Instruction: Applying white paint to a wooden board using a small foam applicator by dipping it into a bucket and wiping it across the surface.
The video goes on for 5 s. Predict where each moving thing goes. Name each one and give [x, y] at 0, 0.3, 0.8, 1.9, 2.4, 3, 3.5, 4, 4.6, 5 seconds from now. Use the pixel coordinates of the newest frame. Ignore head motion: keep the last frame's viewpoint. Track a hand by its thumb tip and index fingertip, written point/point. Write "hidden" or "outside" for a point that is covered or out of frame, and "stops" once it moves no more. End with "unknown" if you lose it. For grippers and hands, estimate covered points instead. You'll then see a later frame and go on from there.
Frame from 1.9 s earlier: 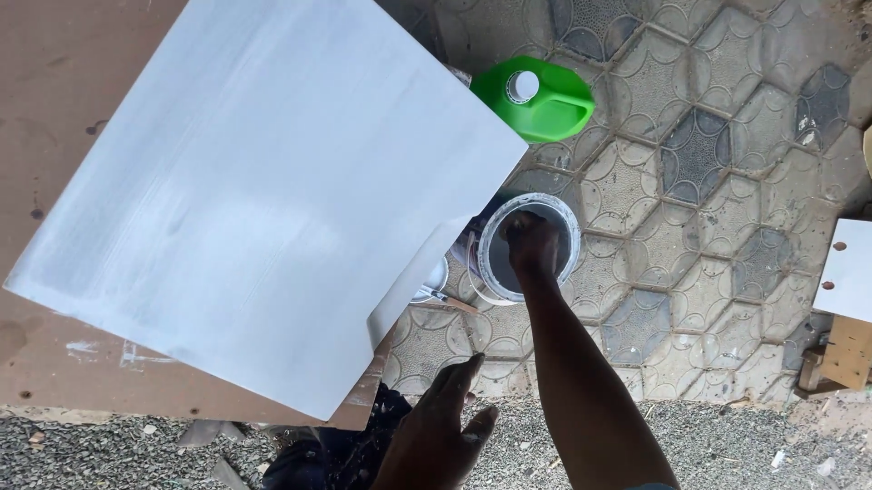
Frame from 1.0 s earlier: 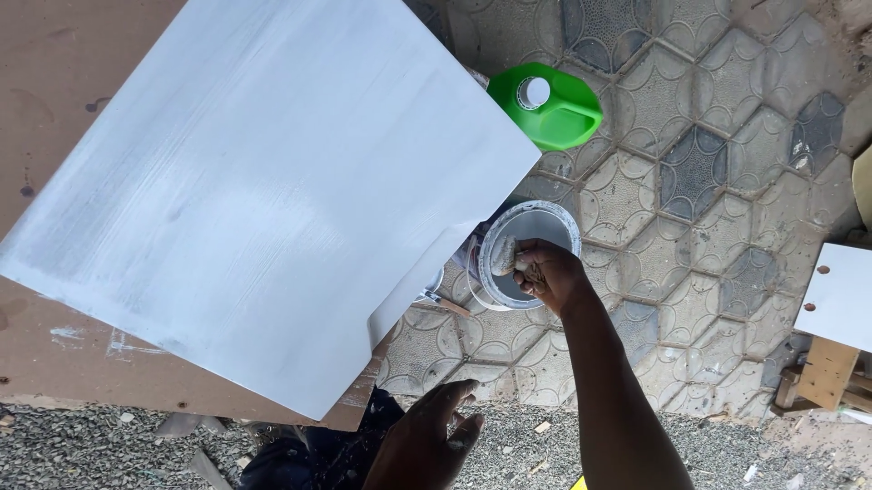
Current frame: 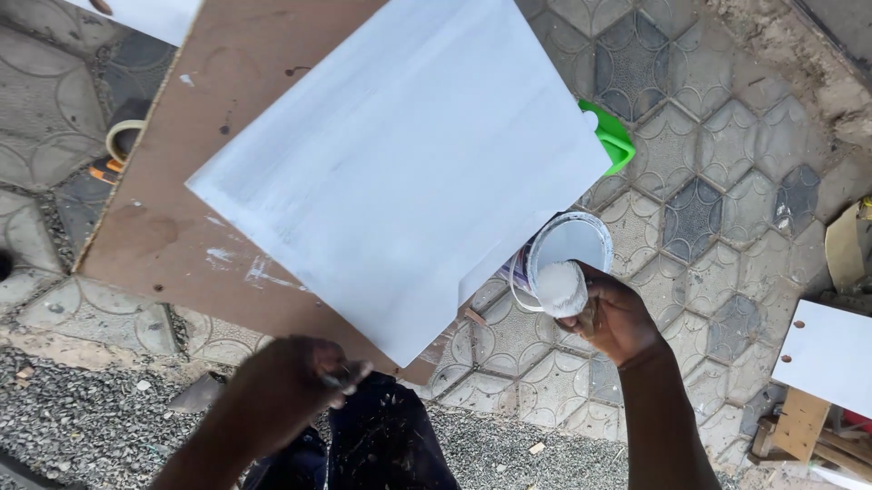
small foam paint applicator: [561, 289] [467, 282] [428, 252] [450, 220] [368, 290] [542, 307] [555, 240] [548, 242] [544, 254] [577, 269]
left hand: [363, 370]/[348, 399] [284, 301]/[282, 276] [279, 278]/[275, 270] [277, 281]/[272, 273] [287, 281]/[277, 277] [377, 368]/[349, 408] [524, 370]/[526, 359] [525, 359]/[524, 353] [515, 363]/[512, 362] [458, 333]/[436, 365]
right hand: [583, 288]/[552, 271] [481, 290]/[470, 265] [429, 249]/[430, 241] [449, 221]/[442, 219] [357, 303]/[367, 300] [553, 311]/[554, 300] [553, 242]/[544, 245] [543, 244]/[538, 247] [557, 261]/[561, 258] [603, 263]/[576, 250]

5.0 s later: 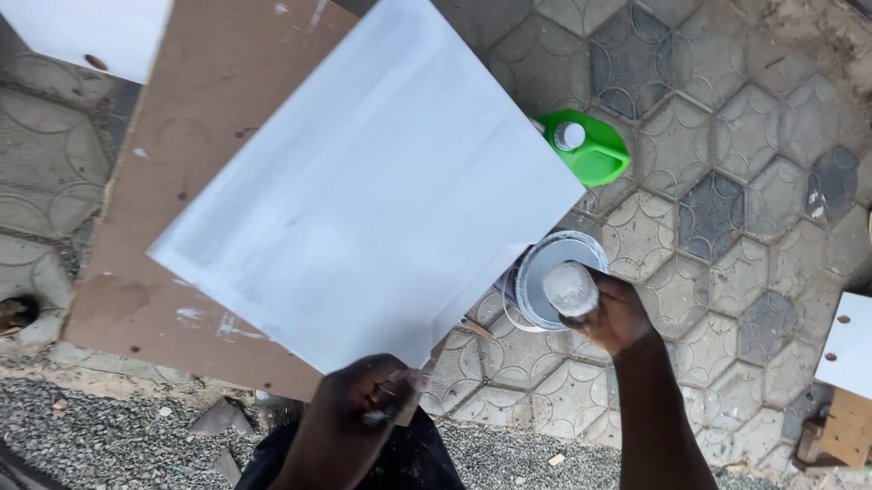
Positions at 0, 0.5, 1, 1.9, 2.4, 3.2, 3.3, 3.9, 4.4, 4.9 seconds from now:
small foam paint applicator: [570, 289] [392, 262] [323, 262] [376, 245] [535, 75] [333, 245] [264, 300] [252, 294] [421, 373] [562, 285]
left hand: [421, 381]/[400, 415] [214, 341]/[228, 333] [206, 320]/[204, 318] [198, 330]/[190, 341] [163, 329]/[181, 321] [197, 325]/[192, 324] [202, 329]/[204, 338] [207, 332]/[204, 335] [244, 348]/[238, 373] [538, 439]/[542, 381]
right hand: [594, 282]/[568, 267] [407, 265]/[403, 243] [318, 266]/[321, 254] [369, 255]/[375, 248] [537, 74]/[539, 59] [321, 237]/[334, 233] [269, 322]/[251, 315] [239, 301]/[247, 293] [431, 381]/[454, 361] [563, 281]/[568, 280]

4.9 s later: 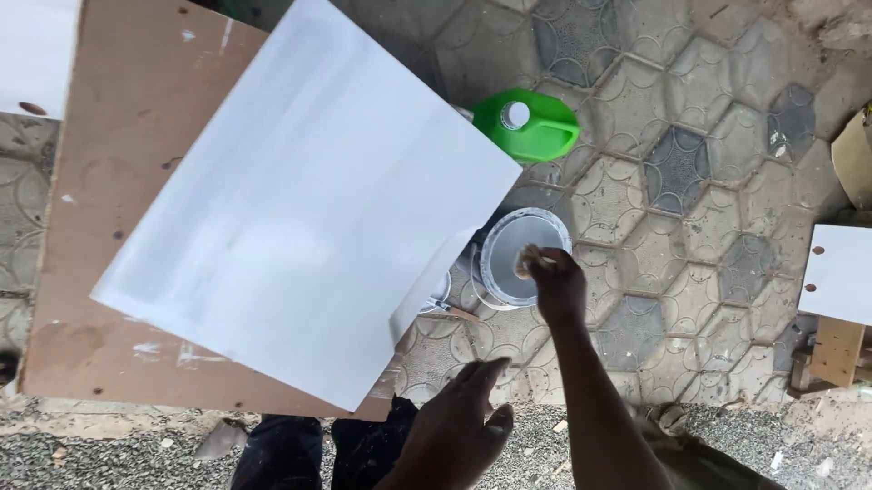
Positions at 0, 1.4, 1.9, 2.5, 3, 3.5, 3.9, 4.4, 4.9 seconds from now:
small foam paint applicator: [527, 261] [506, 263] [486, 295] [213, 217] [194, 276] [277, 182] [356, 57] [350, 14] [352, 62]
left hand: [508, 414]/[509, 359] [491, 416]/[484, 376] [181, 365]/[213, 369] [99, 273]/[103, 271] [57, 251]/[88, 276] [86, 262]/[88, 268] [91, 274]/[96, 281] [82, 263]/[90, 287] [59, 268]/[85, 293]
right hand: [526, 257]/[532, 255] [521, 261]/[521, 257] [506, 297]/[491, 292] [207, 221]/[216, 201] [196, 285]/[197, 281] [270, 189]/[283, 188] [363, 34]/[361, 35] outside [354, 77]/[363, 78]

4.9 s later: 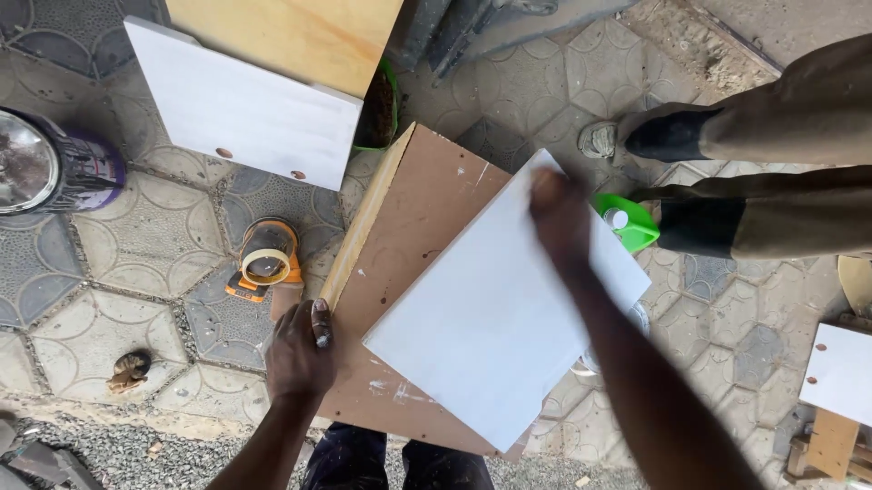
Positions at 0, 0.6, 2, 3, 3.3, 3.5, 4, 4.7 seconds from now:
small foam paint applicator: [537, 177] [377, 400] [594, 311] [593, 309] [584, 313] [596, 322] [595, 332] [549, 339]
left hand: [319, 308]/[320, 326] [307, 309]/[320, 313] [594, 437]/[585, 410] [591, 445]/[582, 417] [586, 450]/[578, 421] [588, 448]/[580, 421] [593, 450]/[586, 425] [348, 327]/[346, 327]
right hand: [538, 189]/[540, 187] [389, 399]/[387, 386] [593, 317]/[583, 315] [592, 310]/[583, 309] [589, 309]/[584, 308] [610, 323]/[623, 326] [601, 322]/[609, 324] [570, 335]/[535, 314]

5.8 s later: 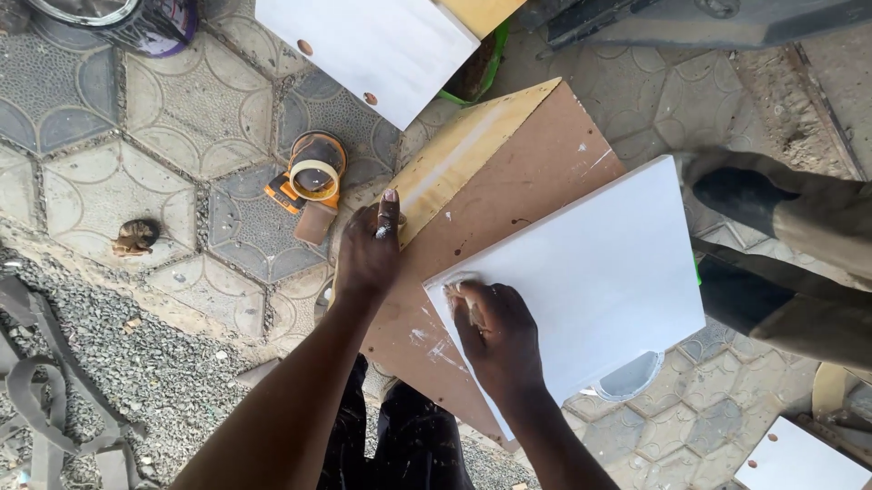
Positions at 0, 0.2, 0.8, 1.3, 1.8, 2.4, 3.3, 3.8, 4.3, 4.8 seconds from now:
small foam paint applicator: [461, 291] [549, 246] [589, 213] [725, 157] [458, 292] [678, 186] [359, 364] [365, 389] [536, 438] [606, 456]
left hand: [391, 191]/[398, 226] [382, 191]/[397, 229] [396, 199]/[391, 234] [401, 205]/[391, 239] [388, 201]/[390, 248] [393, 201]/[393, 224] [279, 314]/[303, 331] [314, 365]/[332, 363] [451, 435]/[464, 422] outside/[563, 486]
right hand: [456, 303]/[456, 292] [541, 247]/[548, 239] [591, 226]/[592, 212] [735, 150]/[745, 144] [468, 303]/[457, 288] [689, 197]/[704, 185] [360, 370]/[365, 370] [379, 382]/[381, 373] [559, 441]/[546, 427] [624, 464]/[611, 440]

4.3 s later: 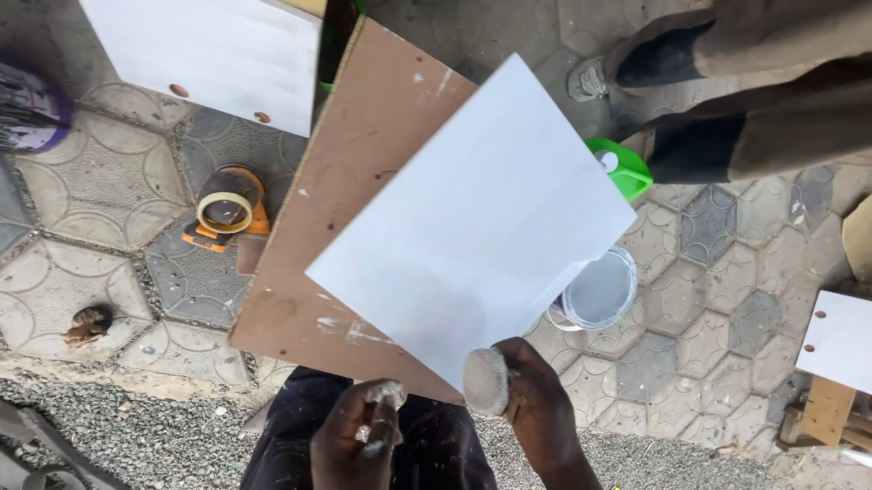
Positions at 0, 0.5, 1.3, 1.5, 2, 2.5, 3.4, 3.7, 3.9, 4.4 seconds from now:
small foam paint applicator: [485, 380] [588, 379] [581, 269] [581, 264] [578, 271] [575, 288] [591, 302] [579, 282] [559, 300] [570, 277]
left hand: [388, 403]/[401, 386] [547, 453]/[554, 423] [582, 456]/[553, 411] [585, 467]/[552, 414] [556, 431]/[532, 385] [539, 435]/[525, 396] [531, 442]/[513, 404] [526, 442]/[512, 406] [525, 443]/[510, 407] [510, 439]/[497, 403]
right hand: [509, 375]/[493, 366] [606, 380]/[590, 361] [579, 273]/[578, 267] [576, 265]/[570, 266] [579, 267]/[579, 263] [584, 285]/[586, 290] [609, 315]/[596, 285] [597, 295]/[596, 276] [566, 319]/[553, 300] [584, 278]/[579, 261]

